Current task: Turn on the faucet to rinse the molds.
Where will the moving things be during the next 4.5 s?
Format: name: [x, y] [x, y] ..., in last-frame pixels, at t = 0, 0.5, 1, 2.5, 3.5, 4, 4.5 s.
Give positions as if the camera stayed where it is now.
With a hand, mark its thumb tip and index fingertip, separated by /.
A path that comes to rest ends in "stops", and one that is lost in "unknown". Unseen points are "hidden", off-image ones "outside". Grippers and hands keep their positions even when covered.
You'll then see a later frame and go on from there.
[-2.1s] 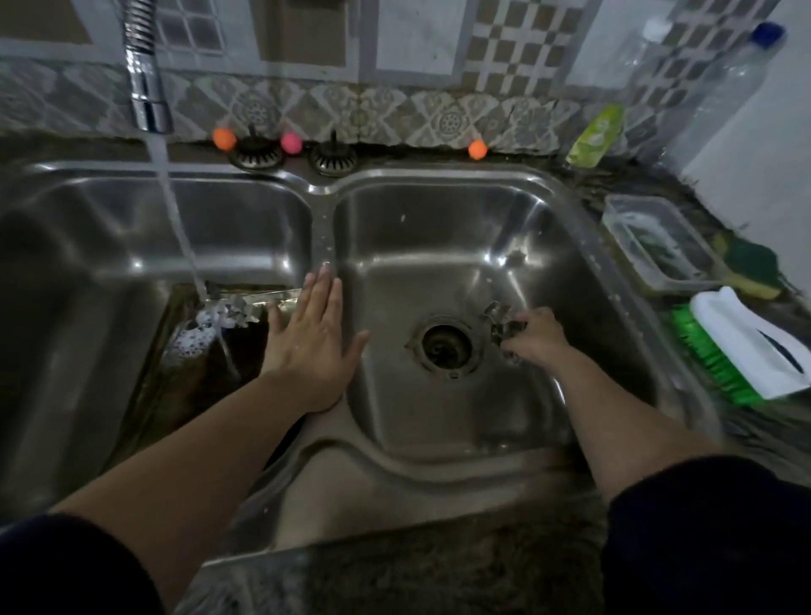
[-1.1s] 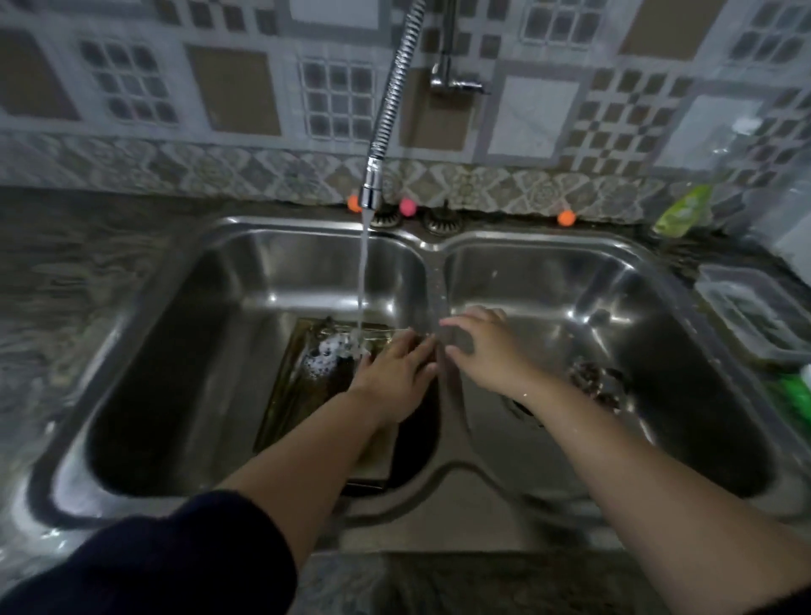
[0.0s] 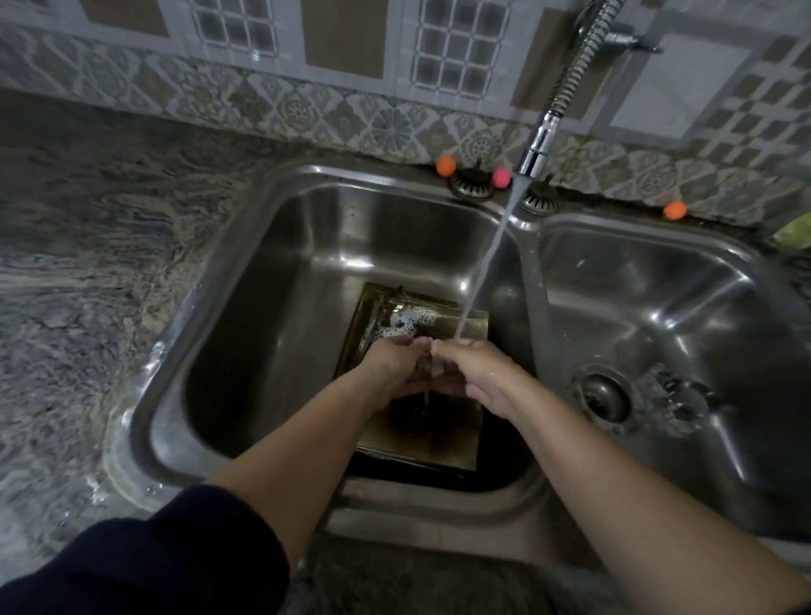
small metal mold: [428, 360] [433, 368] [462, 340] [719, 413] hidden hidden hidden
bunch of small metal molds: [404, 322] [404, 322] [404, 322] [404, 322] [404, 322] [402, 315] [409, 364]
left hand: [430, 340]/[426, 342] [431, 351]/[433, 357] [419, 332]/[428, 338] [592, 377]/[566, 315] [447, 370]/[439, 326] [392, 333]/[387, 301] [410, 363]/[401, 349]
right hand: [427, 344]/[420, 349] [437, 376]/[447, 384] [450, 341]/[453, 341] [713, 423]/[725, 415] [512, 343]/[506, 325] [428, 318]/[398, 291] [416, 359]/[420, 360]

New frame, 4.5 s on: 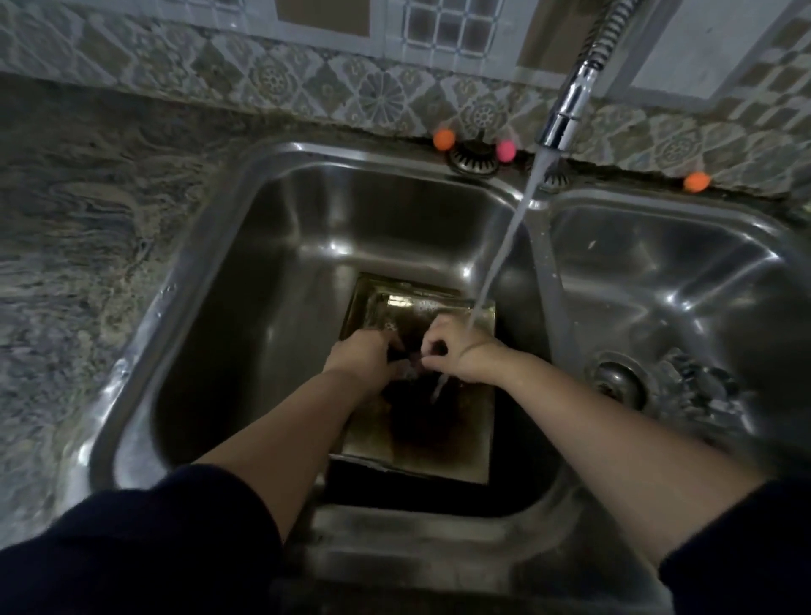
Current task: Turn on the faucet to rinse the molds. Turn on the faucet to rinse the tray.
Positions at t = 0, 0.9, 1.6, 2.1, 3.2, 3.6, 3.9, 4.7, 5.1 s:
bunch of small metal molds: [411, 364] [433, 350] [472, 373] [524, 359] [731, 380] [711, 385] stops
left hand: [412, 363]/[401, 346] [421, 346]/[426, 332] [435, 345]/[448, 342] [471, 353]/[481, 342] [623, 366]/[581, 297] [534, 375]/[518, 328] [419, 381]/[413, 336] [442, 375]/[441, 337] [429, 350]/[431, 320]
right hand: [418, 358]/[423, 360] [453, 346]/[442, 333] [476, 370]/[458, 365] [526, 386]/[509, 336] [737, 388]/[733, 363] [595, 355]/[580, 332] [471, 382]/[478, 335] [459, 355]/[479, 323] [446, 371]/[471, 333]

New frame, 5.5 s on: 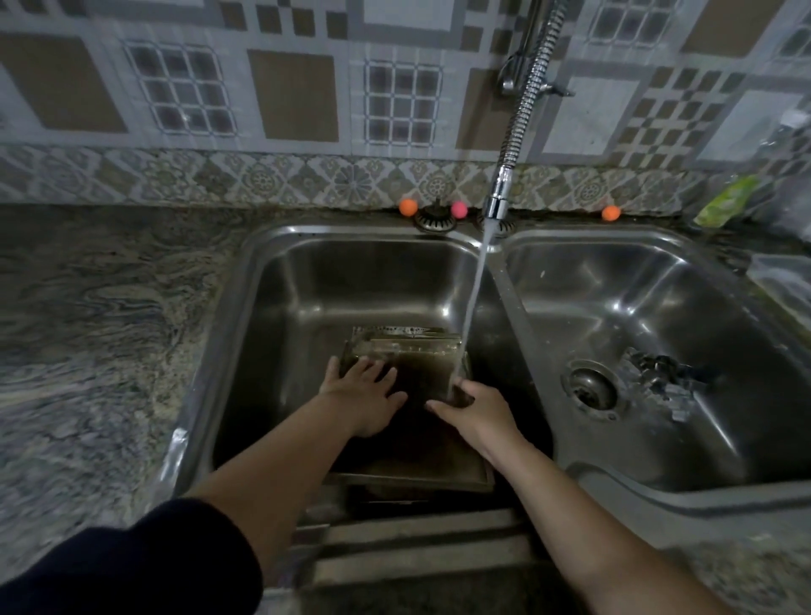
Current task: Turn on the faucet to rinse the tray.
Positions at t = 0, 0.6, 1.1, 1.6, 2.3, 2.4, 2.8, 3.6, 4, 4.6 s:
stained rectangular metal tray: [408, 408] [394, 384] [378, 340] [444, 339] [449, 355] [451, 352] [475, 321] [671, 261] [636, 354] [576, 376]
left hand: [402, 390]/[393, 362] [346, 351]/[332, 318] [344, 321]/[319, 282] [469, 341]/[459, 286] [415, 298]/[399, 274] [418, 315]/[401, 289] [476, 387]/[462, 315] [602, 282]/[589, 213] [583, 389]/[543, 342] [576, 378]/[546, 333]
right hand: [425, 400]/[450, 372] [378, 343]/[395, 310] [384, 361]/[392, 316] [477, 221]/[514, 211] [492, 255]/[518, 220] [502, 260]/[527, 226] [558, 236]/[595, 226] [684, 264]/[715, 229] [653, 353]/[659, 343] [591, 381]/[608, 346]

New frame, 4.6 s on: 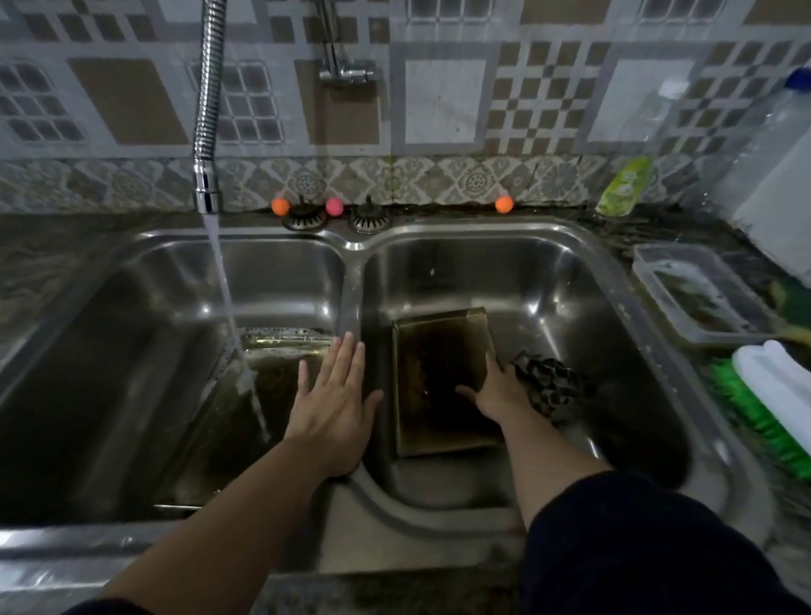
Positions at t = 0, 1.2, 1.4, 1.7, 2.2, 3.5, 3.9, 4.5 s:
stained rectangular metal tray: [247, 418] [250, 425] [251, 420] [243, 418] [229, 378] [149, 350] [184, 366] [202, 306]
left hand: [377, 383]/[358, 334] [261, 420]/[273, 382] [270, 419]/[285, 387] [262, 390]/[278, 367] [226, 407]/[238, 366] [189, 372]/[199, 317] [241, 274]/[256, 242] [202, 363]/[207, 309]
right hand: [457, 386]/[489, 349] [288, 416]/[318, 377] [281, 396]/[310, 367] [270, 391]/[305, 356] [254, 358]/[305, 306] [245, 243]/[271, 227] [239, 262]/[261, 245] [282, 220]/[322, 207]

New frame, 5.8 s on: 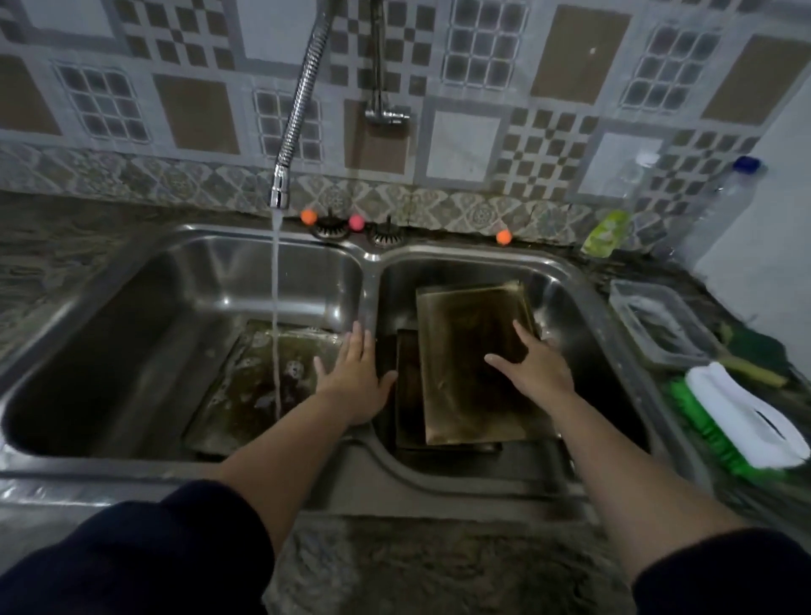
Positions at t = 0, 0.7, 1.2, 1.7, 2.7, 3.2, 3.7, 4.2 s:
stained rectangular metal tray: [482, 364] [449, 401] stops
stained rectangular metal tray: [269, 387] [269, 387] [269, 387] [268, 394] [262, 397] [228, 349] [215, 314] [248, 290]
left hand: [394, 368]/[368, 327] [389, 364]/[369, 323] [379, 366]/[367, 331] [260, 392]/[269, 361] [252, 361]/[250, 339] [170, 313]/[170, 289] [178, 293]/[165, 249] [230, 326]/[227, 267]
right hand: [486, 353]/[518, 318] [457, 396]/[480, 391] [404, 351]/[415, 334] [293, 385]/[320, 355] [272, 365]/[312, 330] [248, 329]/[275, 302] [236, 246]/[272, 228] [321, 225]/[293, 232]

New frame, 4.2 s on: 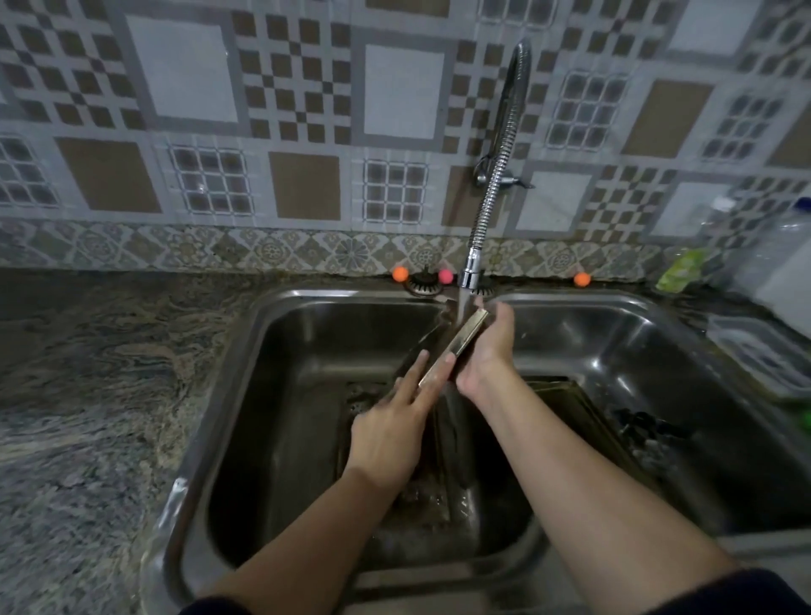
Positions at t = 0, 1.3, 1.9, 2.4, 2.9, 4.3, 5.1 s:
stained rectangular metal tray: [437, 368] [471, 356] [586, 264] [640, 360] [596, 447] [590, 452] [590, 452]
left hand: [418, 406]/[446, 352] [446, 398]/[434, 361] [517, 342]/[576, 268] [609, 360]/[582, 324] [545, 417]/[508, 377] [369, 460]/[359, 423] [384, 461]/[370, 440]
right hand: [482, 294]/[452, 302] [530, 302]/[532, 285] [699, 192]/[680, 188] [642, 349]/[660, 322] [606, 448]/[626, 407] [407, 460]/[436, 416] [405, 457]/[433, 412]

